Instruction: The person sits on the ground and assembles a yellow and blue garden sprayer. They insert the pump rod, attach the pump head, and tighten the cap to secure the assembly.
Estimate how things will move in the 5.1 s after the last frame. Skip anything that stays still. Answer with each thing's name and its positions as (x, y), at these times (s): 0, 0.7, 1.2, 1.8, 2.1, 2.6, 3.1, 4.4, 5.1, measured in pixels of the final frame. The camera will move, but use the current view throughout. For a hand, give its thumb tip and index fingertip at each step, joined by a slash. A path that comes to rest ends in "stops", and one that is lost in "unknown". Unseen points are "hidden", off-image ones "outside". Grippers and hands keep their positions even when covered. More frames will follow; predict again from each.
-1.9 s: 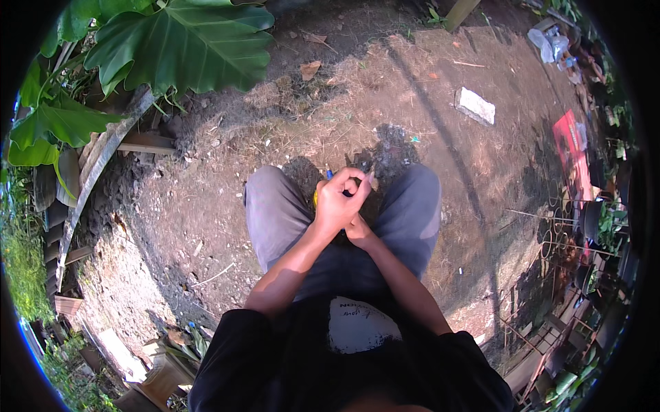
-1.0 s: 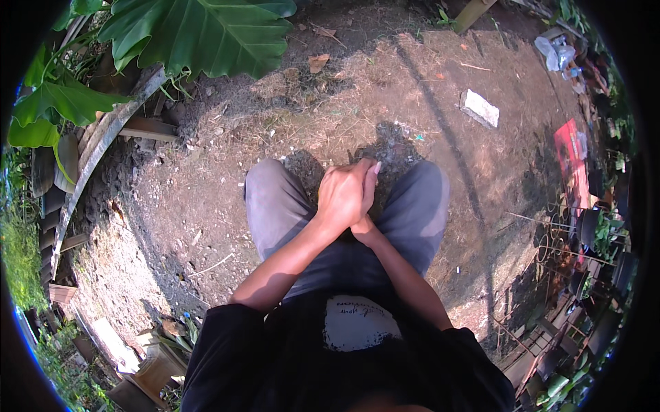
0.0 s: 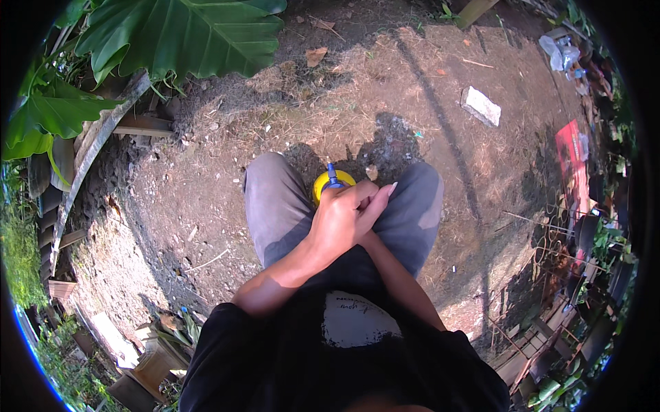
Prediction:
yellow and blue garden sprayer: (332, 188) (331, 190) (318, 191) (321, 186) (316, 190) (318, 187) (331, 188) (322, 191) (323, 187)
left hand: (383, 200)/(369, 203) (352, 181)/(331, 153) (351, 203)/(338, 170) (355, 201)/(338, 171) (356, 200)/(335, 176) (352, 198)/(332, 172) (348, 200)/(333, 172) (352, 196)/(335, 173) (352, 194)/(334, 170)
right hand: (335, 210)/(340, 185) (334, 208)/(340, 183) (311, 189)/(330, 191) (338, 181)/(325, 162) (340, 176)/(319, 169) (343, 169)/(314, 149) (333, 165)/(339, 160) (347, 178)/(322, 170) (354, 169)/(329, 143)

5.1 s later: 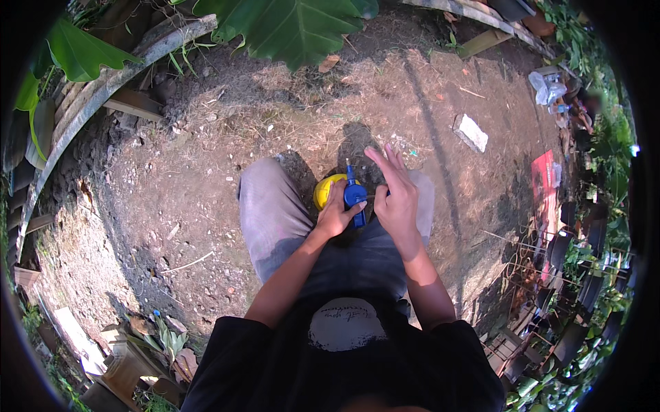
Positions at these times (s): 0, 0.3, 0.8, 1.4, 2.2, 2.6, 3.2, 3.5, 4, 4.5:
right hand: (385, 180)/(370, 152) (364, 191)/(345, 172) (351, 186)/(341, 172) (359, 192)/(347, 180) (352, 158)/(346, 159) (346, 157)/(346, 159) (354, 157)/(347, 151) stops

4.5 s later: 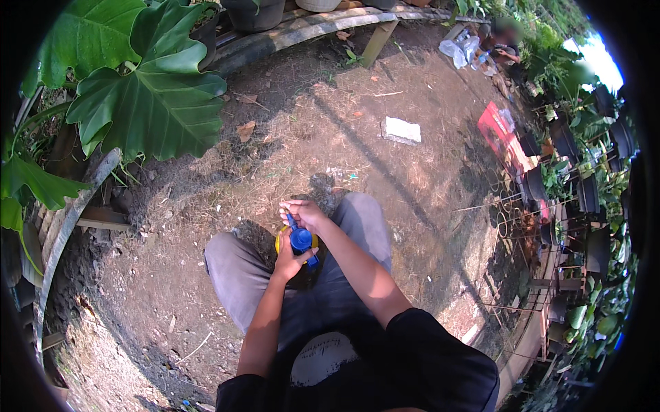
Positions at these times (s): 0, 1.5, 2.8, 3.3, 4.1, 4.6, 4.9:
right hand: (284, 204)/(279, 205) (303, 185)/(318, 175) (347, 160)/(352, 157) (300, 185)/(301, 177) (284, 207)/(281, 206) stops

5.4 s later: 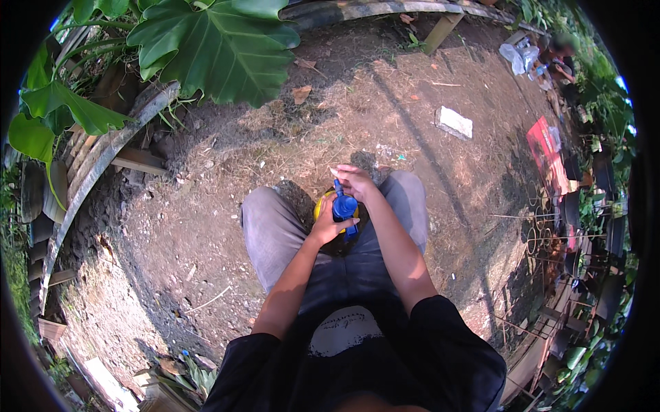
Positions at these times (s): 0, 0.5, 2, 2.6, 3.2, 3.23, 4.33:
left hand: (355, 222)/(333, 193) (356, 222)/(334, 193) (337, 182)/(343, 176) (334, 172)/(339, 173) (340, 177)/(327, 182) (338, 175)/(325, 180) (317, 188)/(317, 184)
right hand: (336, 171)/(335, 169) (334, 189)/(336, 184) (329, 217)/(342, 188) (330, 214)/(343, 193) stops

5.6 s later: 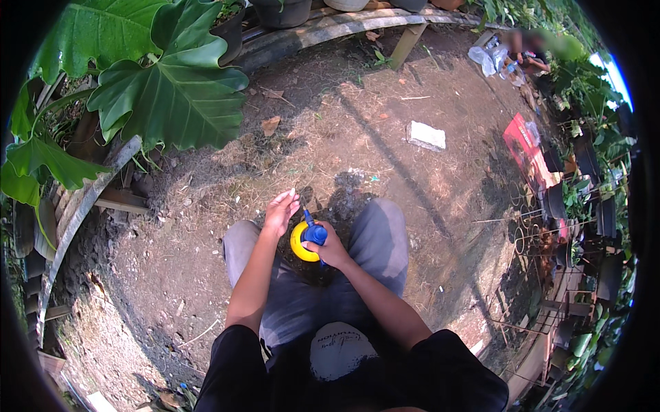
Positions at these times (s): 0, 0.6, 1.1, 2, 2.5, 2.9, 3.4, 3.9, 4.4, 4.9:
left hand: (292, 192)/(294, 191) (301, 200)/(304, 198) (303, 205)/(305, 202) (305, 202)/(307, 197) (308, 202)/(305, 195) (309, 216)/(312, 210) (316, 216)/(317, 215) (316, 210)/(311, 213) stops

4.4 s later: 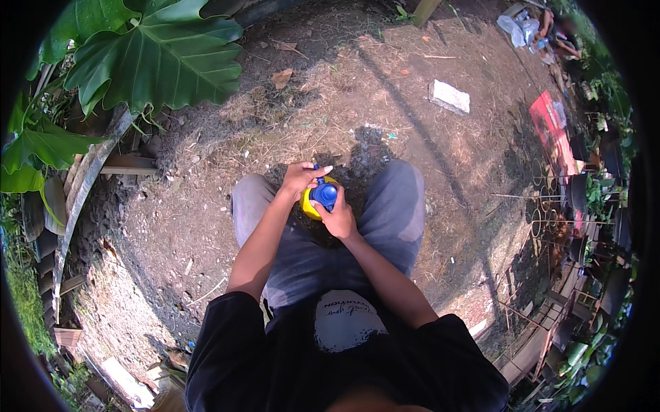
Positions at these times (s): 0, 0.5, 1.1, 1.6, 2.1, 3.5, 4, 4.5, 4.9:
left hand: (330, 167)/(320, 172) (329, 164)/(321, 169) (318, 155)/(321, 163) (321, 159)/(326, 167) (319, 166)/(325, 166) stops

